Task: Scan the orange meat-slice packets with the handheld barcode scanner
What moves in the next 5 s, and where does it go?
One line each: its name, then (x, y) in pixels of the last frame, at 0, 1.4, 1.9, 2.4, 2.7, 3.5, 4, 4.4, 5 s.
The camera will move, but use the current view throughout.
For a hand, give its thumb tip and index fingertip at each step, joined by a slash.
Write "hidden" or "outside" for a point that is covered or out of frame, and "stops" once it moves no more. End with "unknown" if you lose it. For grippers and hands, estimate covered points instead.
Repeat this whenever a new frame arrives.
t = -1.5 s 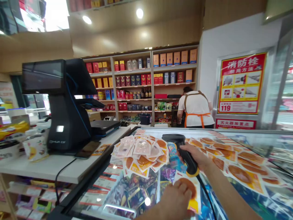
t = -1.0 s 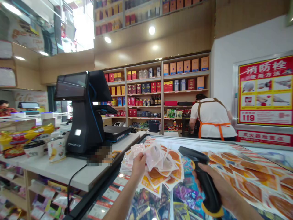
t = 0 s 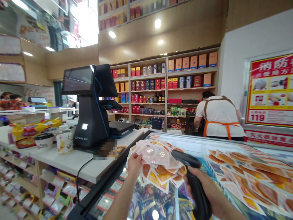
black and yellow handheld barcode scanner: (194, 180) (148, 168) (142, 170) (140, 169) (135, 171) (137, 184) (130, 191) (135, 192) (130, 186)
orange meat-slice packet: hidden hidden hidden (209, 165) (208, 162) (179, 152) (177, 151) (176, 151) (179, 149)
left hand: (142, 155)/(141, 152) (150, 163)/(154, 167) (143, 164)/(147, 168) (142, 166)/(146, 167) (137, 166)/(140, 171) (137, 173)/(141, 182) (133, 178)/(137, 187) (137, 181)/(141, 192) (134, 174)/(137, 183)

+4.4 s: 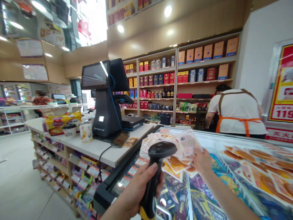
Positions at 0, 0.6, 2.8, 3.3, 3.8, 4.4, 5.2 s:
black and yellow handheld barcode scanner: (155, 174) (150, 169) (151, 153) (152, 152) (152, 150) (153, 148) (156, 160)
orange meat-slice packet: hidden hidden (254, 161) (221, 151) (198, 143) (192, 135) (190, 137)
left hand: (156, 165)/(161, 175) (152, 159)/(155, 167) (153, 146)/(155, 153) (153, 145)/(157, 151) (153, 142)/(158, 145) (154, 143)/(158, 148) (158, 152)/(162, 159)
right hand: (194, 148)/(197, 147) (198, 146)/(200, 146) (264, 158)/(267, 166) unknown

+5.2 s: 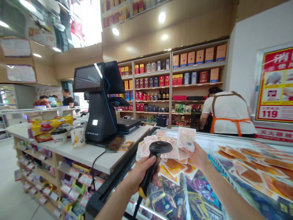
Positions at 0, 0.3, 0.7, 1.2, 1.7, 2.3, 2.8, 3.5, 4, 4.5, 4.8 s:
black and yellow handheld barcode scanner: (153, 165) (155, 172) (150, 177) (142, 173) (150, 181) (261, 192) outside outside (289, 195) (278, 189) outside
orange meat-slice packet: (186, 139) (187, 139) (184, 138) (184, 140) (178, 149) (180, 148) hidden hidden hidden hidden hidden
orange meat-slice packet: hidden hidden hidden hidden hidden hidden (248, 170) (245, 167) (209, 154) (202, 150) (186, 147)
left hand: (155, 157)/(159, 163) (157, 164)/(160, 173) (153, 165)/(157, 174) (147, 162)/(148, 174) (154, 173)/(155, 184) (265, 188)/(264, 181) (239, 169)/(250, 170) (247, 169)/(249, 172) (201, 151)/(203, 154) (195, 149)/(197, 151) (180, 143)/(179, 141)
right hand: (193, 143)/(191, 140) (193, 143)/(190, 139) (191, 142)/(188, 139) (188, 143)/(185, 138) (186, 153)/(181, 146) (264, 175)/(253, 179) outside outside (279, 176)/(278, 196) (273, 174)/(256, 177) outside/(290, 175)

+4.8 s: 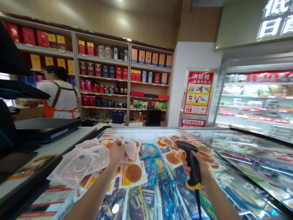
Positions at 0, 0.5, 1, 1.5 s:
black and yellow handheld barcode scanner: (191, 162) (193, 156) (193, 160) (169, 166)
orange meat-slice packet: (173, 159) (173, 159) (170, 158) (143, 142)
left hand: (122, 145)/(122, 143) (166, 161)/(164, 152) (167, 159)/(166, 158) (140, 151)/(141, 149)
right hand: (191, 152)/(185, 156) (192, 150)/(185, 149) (193, 153)/(185, 152) (168, 152)/(161, 158)

